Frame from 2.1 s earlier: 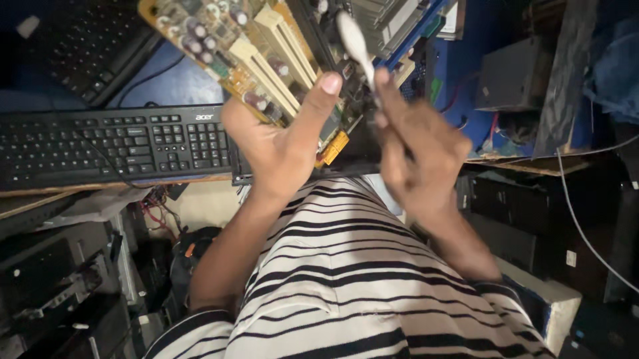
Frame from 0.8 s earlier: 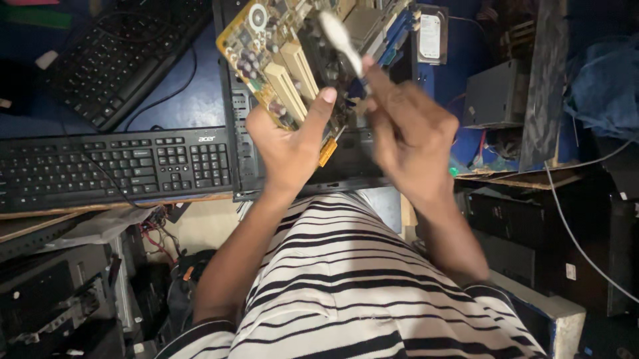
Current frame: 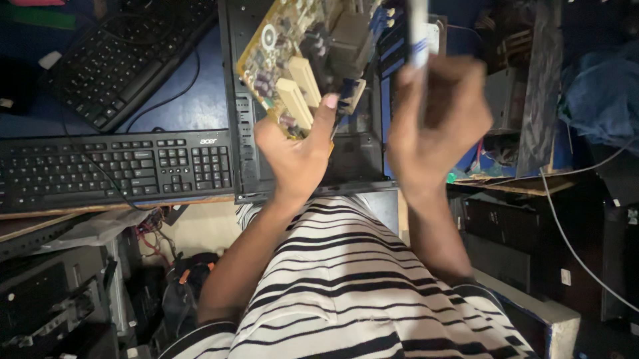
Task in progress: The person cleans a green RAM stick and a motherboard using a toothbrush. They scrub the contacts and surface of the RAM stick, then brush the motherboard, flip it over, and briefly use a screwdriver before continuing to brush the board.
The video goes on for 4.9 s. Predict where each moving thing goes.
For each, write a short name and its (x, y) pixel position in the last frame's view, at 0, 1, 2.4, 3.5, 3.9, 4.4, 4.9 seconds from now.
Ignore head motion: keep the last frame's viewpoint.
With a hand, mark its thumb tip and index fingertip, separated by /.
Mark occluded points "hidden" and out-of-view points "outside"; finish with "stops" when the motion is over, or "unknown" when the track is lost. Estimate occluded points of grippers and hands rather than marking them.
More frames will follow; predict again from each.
yellow motherboard: (315, 50) (300, 65) (345, 74) (373, 86) (375, 92) stops
white and blue toothbrush: (419, 50) (482, 55) (466, 121) stops
left hand: (332, 101)/(326, 116) (290, 107)/(265, 89) (315, 123)/(329, 100) (376, 170)/(365, 155) (366, 171)/(359, 160) (366, 172)/(354, 163) (334, 165)/(365, 162)
right hand: (413, 67)/(422, 71) (474, 58)/(465, 63) (444, 109)/(384, 92) (407, 107)/(397, 100) (405, 105)/(393, 92) stops

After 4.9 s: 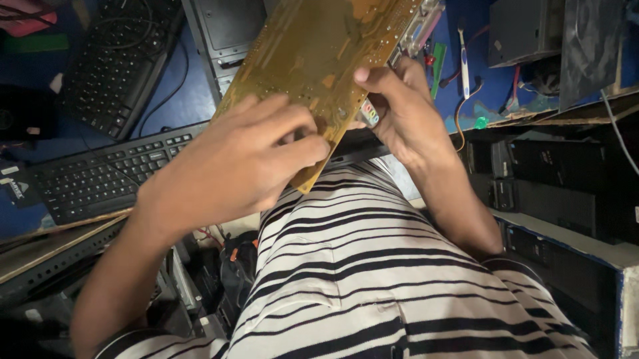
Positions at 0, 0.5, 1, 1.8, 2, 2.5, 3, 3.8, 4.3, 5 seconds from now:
yellow motherboard: (319, 68) (323, 64) (323, 62) (320, 59) (316, 58) (331, 52) (334, 52) (299, 20) (290, 7) (268, 7)
red and blue handled screwdriver: (429, 59) (429, 59) (429, 59) (429, 59) (429, 59) hidden hidden (439, 54) (466, 43) (349, 160)
left hand: (287, 163)/(319, 154) (312, 157)/(296, 146) (305, 158)/(303, 149) (328, 164)/(313, 123) (330, 151)/(309, 118) (337, 139)/(309, 104) (335, 123)/(313, 95) (284, 98)/(264, 66) (277, 88)/(254, 61) (268, 80)/(236, 50)
right hand: (364, 73)/(350, 58) (367, 68)/(353, 54) (361, 69)/(350, 56) (370, 54)/(352, 50) (375, 46)/(352, 49) (388, 37)/(356, 43) (393, 38)/(359, 43) (457, 42)/(456, 44) (455, 50)/(457, 53) (394, 182)/(373, 155)

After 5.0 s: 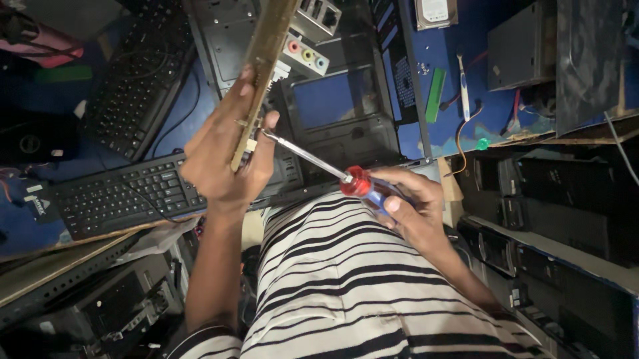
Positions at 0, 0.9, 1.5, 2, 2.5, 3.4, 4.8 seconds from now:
yellow motherboard: (275, 45) (273, 48) (273, 50) (276, 55) (268, 58) (262, 65) (260, 68)
red and blue handled screwdriver: (349, 179) (340, 179) (340, 180) (342, 184) (333, 187) stops
left hand: (273, 108)/(244, 82) (271, 109)/(246, 84) (273, 110)/(247, 89) (272, 115)/(249, 92) (269, 115)/(246, 94) (271, 116)/(249, 96) (266, 117)/(247, 99)
right hand: (391, 202)/(372, 176) (385, 199)/(367, 175) (383, 199)/(365, 175) (406, 178)/(364, 189) (382, 195)/(359, 185) (360, 203)/(353, 185) (357, 216)/(364, 181)

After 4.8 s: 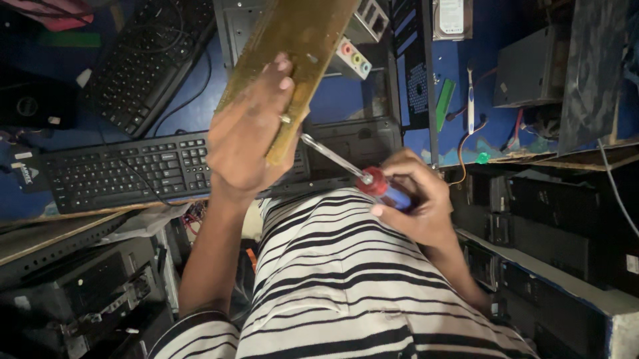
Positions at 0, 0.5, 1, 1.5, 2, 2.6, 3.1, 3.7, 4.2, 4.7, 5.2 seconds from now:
yellow motherboard: (300, 48) (211, 61) (246, 71) (266, 84) (273, 84) (296, 93) (301, 105) (260, 89) (252, 90) (247, 98) (245, 96)
white and blue toothbrush: (470, 103) (470, 103) (470, 103) (470, 103) (470, 103) (470, 103) (465, 71) (412, 92) (393, 77) (388, 96) (383, 98)
red and blue handled screwdriver: (364, 177) (479, 113) (454, 101) (440, 107) stops
left hand: (297, 99)/(284, 78) (204, 117)/(168, 108) (172, 112)/(159, 104) (185, 118)/(182, 98) (194, 138)/(196, 120) (258, 167)/(259, 130) (247, 182)/(248, 146) (231, 175)/(236, 155) (237, 183)/(238, 173) (225, 189)/(233, 183) (255, 201)/(239, 195)
right hand: (372, 210)/(382, 175) (471, 122)/(480, 120) (446, 110)/(466, 105) (459, 108)/(462, 105) (359, 123)/(358, 99) (440, 84)/(431, 89) (461, 78)/(472, 73) (421, 134)/(421, 132) (422, 131)/(426, 123) (422, 141)/(425, 132) (418, 141)/(420, 134)

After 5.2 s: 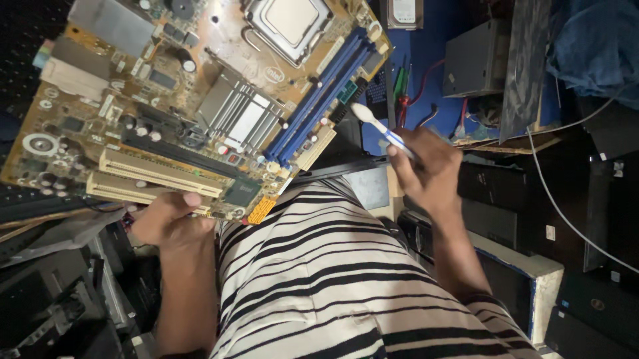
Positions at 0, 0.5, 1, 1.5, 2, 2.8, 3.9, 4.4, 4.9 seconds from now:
yellow motherboard: (200, 100) (205, 100) (218, 89) (206, 98) (206, 100) (223, 118) (218, 131) (228, 118) (237, 105)
white and blue toothbrush: (392, 138) (395, 118) (374, 157) (380, 173) (387, 168) (326, 229) (305, 181) (296, 182) (301, 177)
left hand: (221, 218)/(202, 213) (193, 200)/(174, 150) (201, 189)/(174, 144) (189, 180)/(176, 149) (200, 173)/(196, 160) (224, 168)/(227, 176) (208, 168)/(211, 176) (222, 158)/(214, 145) (234, 156)/(231, 156)
right hand: (391, 145)/(392, 137) (409, 123)/(405, 125) (391, 157)/(388, 159) (394, 160)/(391, 165) (410, 161)/(401, 168) (358, 211)/(357, 205) (343, 191)/(343, 188) (343, 190)/(344, 189) (352, 186)/(352, 181)

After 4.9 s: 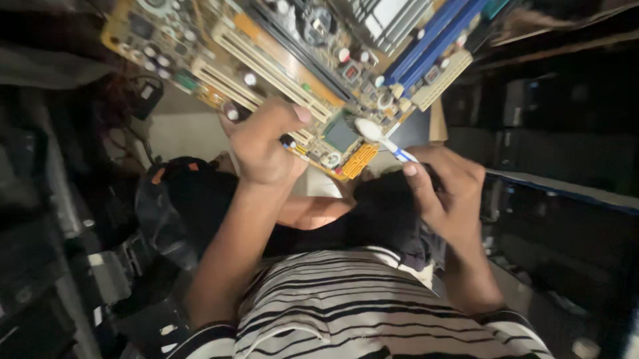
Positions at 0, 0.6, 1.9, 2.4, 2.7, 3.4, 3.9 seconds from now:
yellow motherboard: (305, 55) (329, 63) (374, 66) (373, 66) (374, 70) (369, 62) (379, 64)
white and blue toothbrush: (401, 156) (413, 148) (392, 157) (383, 157) (376, 153) (386, 159) (412, 169)
left hand: (291, 112)/(290, 113) (307, 95)/(306, 70) (248, 93)/(293, 45) (266, 84)/(306, 48) (278, 88)/(323, 54) (267, 71)/(295, 32) (261, 61)/(313, 26)
right hand: (407, 161)/(406, 155) (425, 156)/(426, 151) (400, 170)/(402, 167) (393, 170)/(393, 166) (386, 165)/(387, 161) (399, 175)/(401, 170) (432, 184)/(431, 177)

